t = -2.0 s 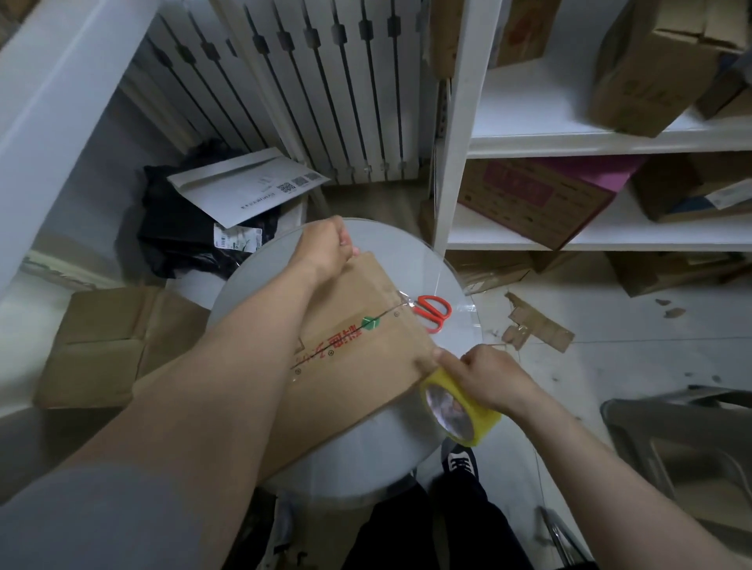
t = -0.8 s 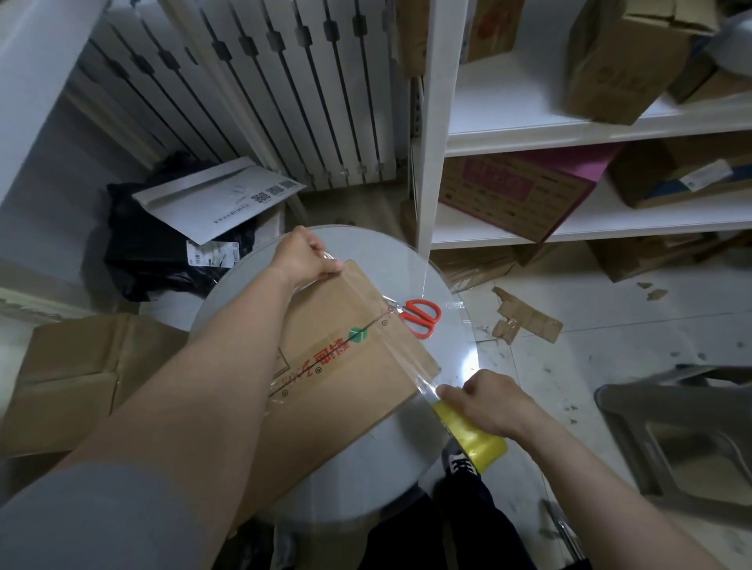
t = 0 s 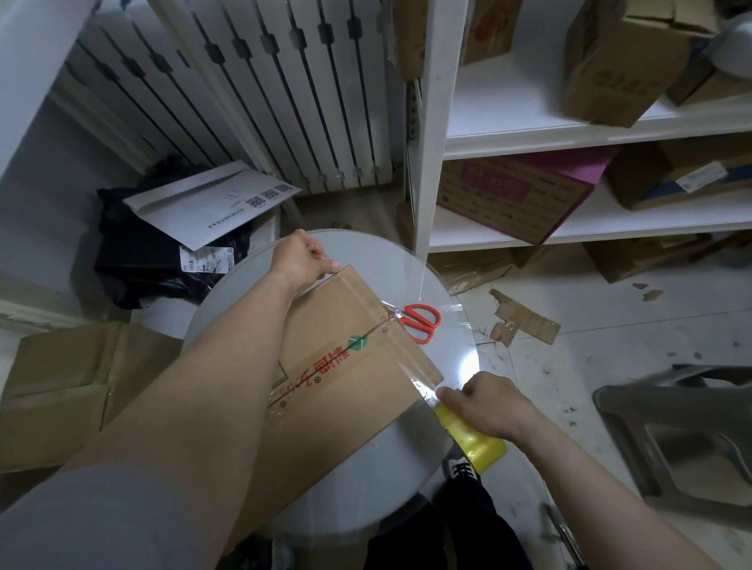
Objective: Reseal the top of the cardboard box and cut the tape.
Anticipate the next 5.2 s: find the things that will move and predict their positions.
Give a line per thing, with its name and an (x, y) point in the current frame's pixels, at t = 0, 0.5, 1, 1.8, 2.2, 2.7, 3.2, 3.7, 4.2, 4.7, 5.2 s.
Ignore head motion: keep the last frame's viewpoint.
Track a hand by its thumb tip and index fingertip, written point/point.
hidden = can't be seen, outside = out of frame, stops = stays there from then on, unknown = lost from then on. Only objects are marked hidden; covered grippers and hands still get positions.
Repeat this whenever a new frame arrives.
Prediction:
yellowish roll of packing tape: (472, 436) (470, 433) (472, 434) (466, 424) (465, 419) (459, 416) (457, 417) (454, 415) (453, 415) (453, 417) (467, 445)
red-handled scissors: (412, 319) (412, 319) (412, 319) (412, 319) (412, 319) (418, 317) (416, 324) (522, 367) (491, 374) (479, 375) (489, 346)
left hand: (339, 267)/(323, 250) (342, 267)/(331, 262) (351, 252)/(345, 262) (454, 392)/(432, 330) (446, 386)/(432, 338) (452, 393)/(425, 332) (447, 409)/(445, 415) (446, 400)/(435, 409) (451, 409)/(446, 409) (449, 411)/(440, 413) (473, 446)/(472, 441)
right hand: (437, 383)/(475, 408) (437, 383)/(475, 405) (436, 384)/(474, 407) (460, 418)/(462, 415) (444, 398)/(463, 405) (436, 336)/(438, 340) (414, 329)/(432, 317) (531, 408)/(521, 370) (491, 403)/(491, 374) (477, 399)/(481, 374) (484, 379)/(497, 353)

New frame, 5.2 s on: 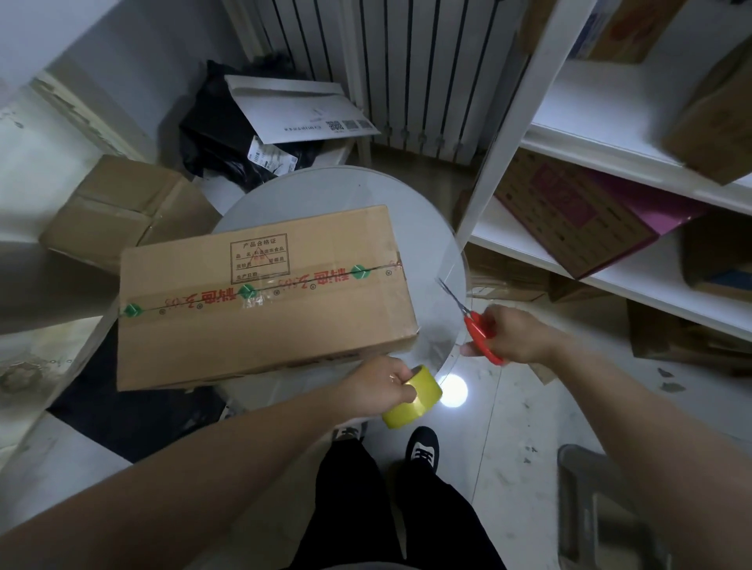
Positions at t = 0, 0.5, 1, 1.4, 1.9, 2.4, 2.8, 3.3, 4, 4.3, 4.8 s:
long cardboard box with red and green print: (264, 296) (264, 296) (264, 296) (254, 295) (257, 295) (322, 272) (304, 280) stops
yellowish roll of packing tape: (412, 397) (337, 296) (336, 298) (255, 300) (169, 294) (237, 282) (248, 246) (239, 207) (241, 253) (271, 282) (278, 267)
red-handled scissors: (474, 326) (422, 314) (453, 308) (372, 267) (347, 260) (368, 245) (301, 266) stops
left hand: (416, 394)/(417, 391) (302, 280)/(310, 288) (302, 285)/(310, 279) (220, 292)/(225, 299) (117, 278)/(138, 286) (198, 274)/(212, 276) (181, 232)/(198, 238) (153, 177)/(171, 184) (147, 211)/(158, 221) (148, 224)/(157, 236) (151, 263)/(185, 281)
right hand: (455, 348)/(478, 335) (394, 344)/(422, 321) (422, 320)/(451, 315) (363, 271)/(390, 273) (339, 266)/(360, 270) (363, 247)/(388, 236) (236, 200)/(222, 231) (236, 203)/(235, 211) (198, 198)/(203, 222) (196, 259)/(203, 265) (221, 238)/(198, 235)

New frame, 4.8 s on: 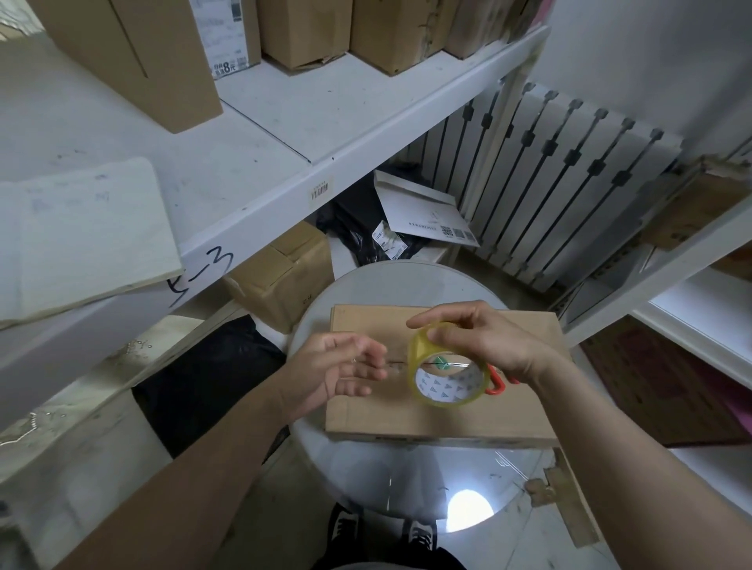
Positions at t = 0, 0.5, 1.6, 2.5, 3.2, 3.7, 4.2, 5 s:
long cardboard box with red and green print: (444, 374) (444, 374) (446, 367) (440, 335) (435, 323) stops
yellowish roll of packing tape: (448, 365) (417, 368) (435, 386) (468, 352) (407, 401) (378, 417) (399, 447) (405, 451)
left hand: (373, 336)/(384, 355) (353, 360)/(350, 366) (344, 317)/(339, 322) (394, 307)/(387, 310) (332, 330)/(333, 327) (329, 315)/(328, 324) (324, 309)/(320, 316) (327, 303)/(324, 305)
right hand: (426, 334)/(409, 326) (396, 357)/(414, 370) (426, 346)/(431, 364) (470, 330)/(477, 349) (417, 387)/(424, 408) (386, 417)/(395, 430) (374, 403)/(404, 429) (386, 404)/(412, 440)

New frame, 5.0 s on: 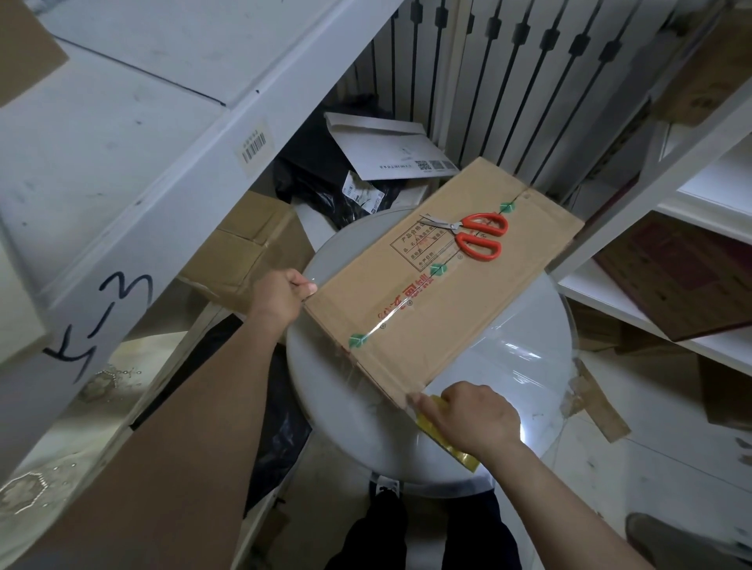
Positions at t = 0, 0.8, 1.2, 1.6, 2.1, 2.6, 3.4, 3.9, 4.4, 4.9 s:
red-handled scissors: (471, 233) (471, 233) (471, 233) (471, 233) (471, 233) (471, 233) (487, 228) (481, 255) (526, 381) (520, 400)
left hand: (312, 287)/(310, 289) (315, 290)/(311, 291) (312, 290)/(312, 291) (317, 271)/(313, 296) (321, 284)/(319, 295) (377, 340)/(347, 301) (435, 397)/(413, 339) (422, 412)/(379, 412) (433, 408)/(424, 412) (439, 419)/(432, 415)
right hand: (412, 386)/(450, 418) (411, 389)/(445, 408) (410, 391)/(442, 412) (412, 394)/(447, 414) (411, 394)/(449, 416) (413, 393)/(450, 417) (477, 260)/(471, 248) (475, 257)/(496, 241) (496, 381)/(512, 363) (495, 416)/(505, 373)

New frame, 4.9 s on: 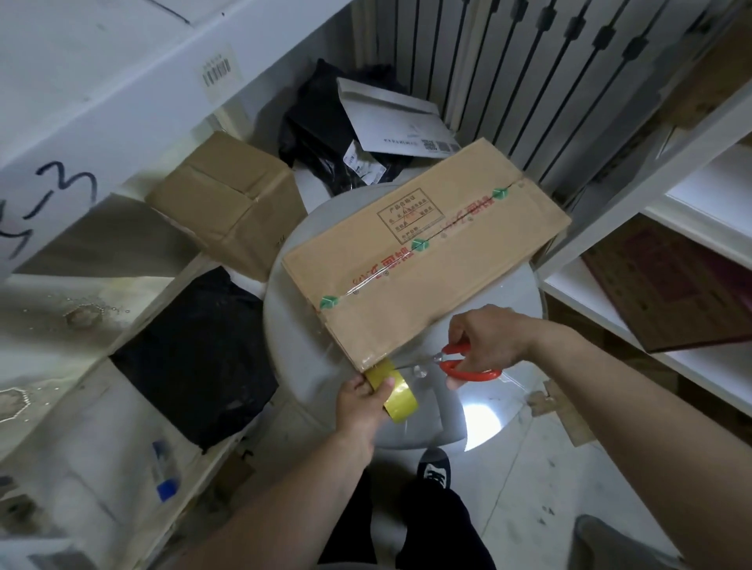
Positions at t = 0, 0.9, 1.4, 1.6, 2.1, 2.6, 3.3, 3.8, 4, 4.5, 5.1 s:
long cardboard box with red and green print: (422, 251) (422, 251) (422, 251) (422, 251) (422, 251) (422, 251) (422, 251) (422, 251) (422, 251) (419, 251) (400, 325)
yellowish roll of packing tape: (392, 390) (393, 392) (393, 394) (392, 397) (391, 394) (362, 431) (359, 386) (275, 273) (324, 200) (377, 153) (384, 231)
red-handled scissors: (455, 363) (427, 354) (426, 358) (427, 359) (420, 372) (450, 360) (416, 295) (415, 287) (458, 239) (517, 152) (523, 245)
left hand: (392, 383)/(386, 379) (398, 387)/(382, 374) (396, 387)/(378, 376) (397, 392)/(379, 378) (396, 393)/(379, 380) (382, 373)/(353, 378) (370, 350)/(343, 365) (250, 230)/(261, 260) (312, 162)/(305, 164) (374, 136)/(375, 142) (387, 215)/(391, 220)
right hand: (437, 381)/(460, 347) (422, 371)/(424, 333) (420, 373)/(419, 335) (422, 379)/(420, 338) (412, 388)/(426, 363) (433, 376)/(443, 361) (415, 296)/(436, 280) (411, 281)/(438, 286) (454, 238)/(474, 242) (531, 147)/(537, 147) (532, 239)/(548, 240)

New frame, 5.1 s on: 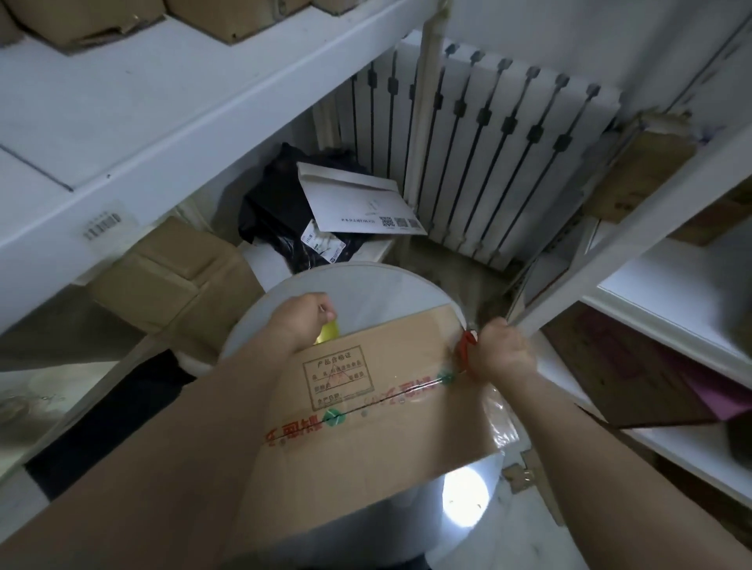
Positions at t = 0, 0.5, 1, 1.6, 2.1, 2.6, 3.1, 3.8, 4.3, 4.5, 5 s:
long cardboard box with red and green print: (353, 421) (357, 456) (359, 452) (359, 452) (359, 452) (359, 452) (345, 437) (357, 387) (377, 380) (373, 373) (405, 374)
yellowish roll of packing tape: (325, 330) (333, 310) (336, 277) (343, 276) (341, 274) (339, 281) stops
red-handled scissors: (466, 344) (455, 298) (390, 286) (375, 289) (368, 284) (371, 289) (371, 289) (371, 289) (371, 289) hidden hidden
left hand: (330, 313)/(333, 318) (309, 316)/(337, 314) (335, 289)/(335, 290) (333, 291)/(347, 289) (330, 288)/(341, 285) (305, 302)/(316, 298) (240, 400)/(189, 398) (280, 441)/(183, 432) (294, 394)/(260, 375) (295, 392)/(262, 393) (341, 434)/(327, 425)
right hand: (475, 337)/(493, 337) (453, 297)/(472, 303) (390, 287)/(404, 282) (377, 294)/(384, 294) (379, 278)/(385, 288) (433, 313)/(437, 305) (438, 411)/(476, 386) (451, 374)/(468, 344) (392, 455)/(415, 451) (387, 437)/(410, 417) (369, 442)/(417, 395)

